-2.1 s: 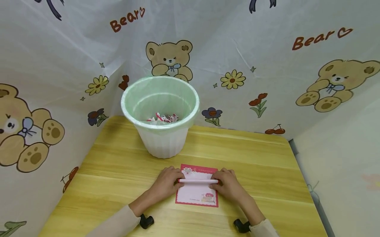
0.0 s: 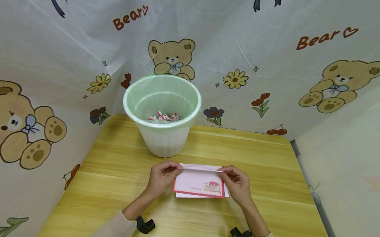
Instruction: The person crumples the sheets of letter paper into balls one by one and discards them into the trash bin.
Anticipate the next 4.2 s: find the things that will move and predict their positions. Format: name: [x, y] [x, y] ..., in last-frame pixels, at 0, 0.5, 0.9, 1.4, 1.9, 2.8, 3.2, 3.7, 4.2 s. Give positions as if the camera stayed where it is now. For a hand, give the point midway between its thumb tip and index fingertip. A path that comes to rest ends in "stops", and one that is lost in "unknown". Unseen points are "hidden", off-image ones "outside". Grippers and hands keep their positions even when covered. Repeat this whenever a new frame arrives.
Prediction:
left hand: [185, 171] [187, 174] [192, 173] [195, 171] [196, 168] [194, 170] stops
right hand: [222, 174] [215, 175] [204, 173] [205, 175] [207, 174] [203, 177] [202, 180] [205, 176] [206, 180]

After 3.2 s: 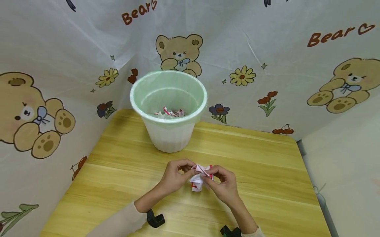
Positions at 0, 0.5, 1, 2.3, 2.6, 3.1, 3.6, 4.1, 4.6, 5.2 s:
left hand: [199, 171] [200, 168] [199, 170] [206, 182] [204, 179] [199, 177] [202, 176] [203, 175] [200, 178] [197, 174]

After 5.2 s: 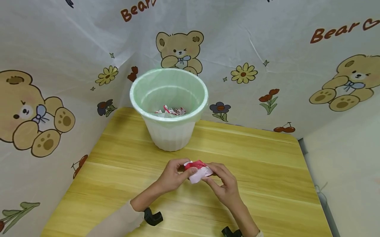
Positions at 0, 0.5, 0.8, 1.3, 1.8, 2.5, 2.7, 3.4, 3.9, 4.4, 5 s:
pink letter paper with red border: [198, 171] [201, 173] [203, 173] [201, 168] [204, 166] [202, 166] [204, 163] [203, 162] [206, 160] [204, 165] [200, 165]
left hand: [197, 173] [201, 172] [202, 172] [194, 165] [204, 168] [200, 171] [199, 168] [198, 167] [200, 168] [198, 169] [197, 167]
right hand: [207, 174] [211, 177] [213, 176] [212, 172] [215, 170] [212, 171] [212, 167] [211, 166] [215, 165] [213, 169] [210, 166]

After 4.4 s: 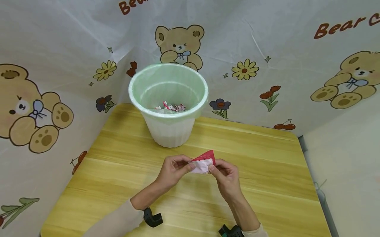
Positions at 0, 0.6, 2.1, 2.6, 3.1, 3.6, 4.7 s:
pink letter paper with red border: [203, 163] [200, 163] [199, 164] [202, 170] [203, 172] [201, 174] [199, 175]
left hand: [198, 166] [196, 164] [198, 163] [201, 167] [201, 170] [201, 174] [200, 175]
right hand: [212, 167] [209, 164] [206, 168] [211, 172] [211, 173] [208, 174] [205, 178]

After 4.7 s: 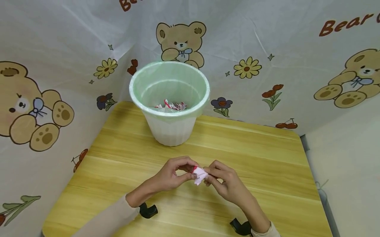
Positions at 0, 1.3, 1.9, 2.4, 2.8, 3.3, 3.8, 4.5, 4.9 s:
pink letter paper with red border: [200, 174] [203, 164] [203, 163] [202, 166] [203, 166] [201, 163] [193, 162] [191, 163] [192, 166]
left hand: [201, 174] [202, 168] [201, 169] [200, 171] [201, 171] [199, 169] [193, 167] [190, 169] [190, 171]
right hand: [206, 177] [207, 165] [207, 168] [207, 170] [207, 169] [206, 165] [207, 153] [211, 121] [208, 96]

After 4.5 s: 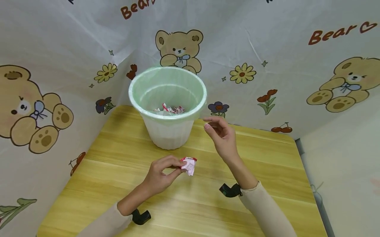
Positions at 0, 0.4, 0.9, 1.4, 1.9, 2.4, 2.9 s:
pink letter paper with red border: [189, 165] [190, 168] [188, 168] [185, 162] [171, 141] [160, 112] [159, 96]
left hand: [187, 171] [188, 172] [186, 173] [182, 167] [169, 146] [158, 117] [159, 100]
right hand: [208, 124] [205, 100] [204, 92] stops

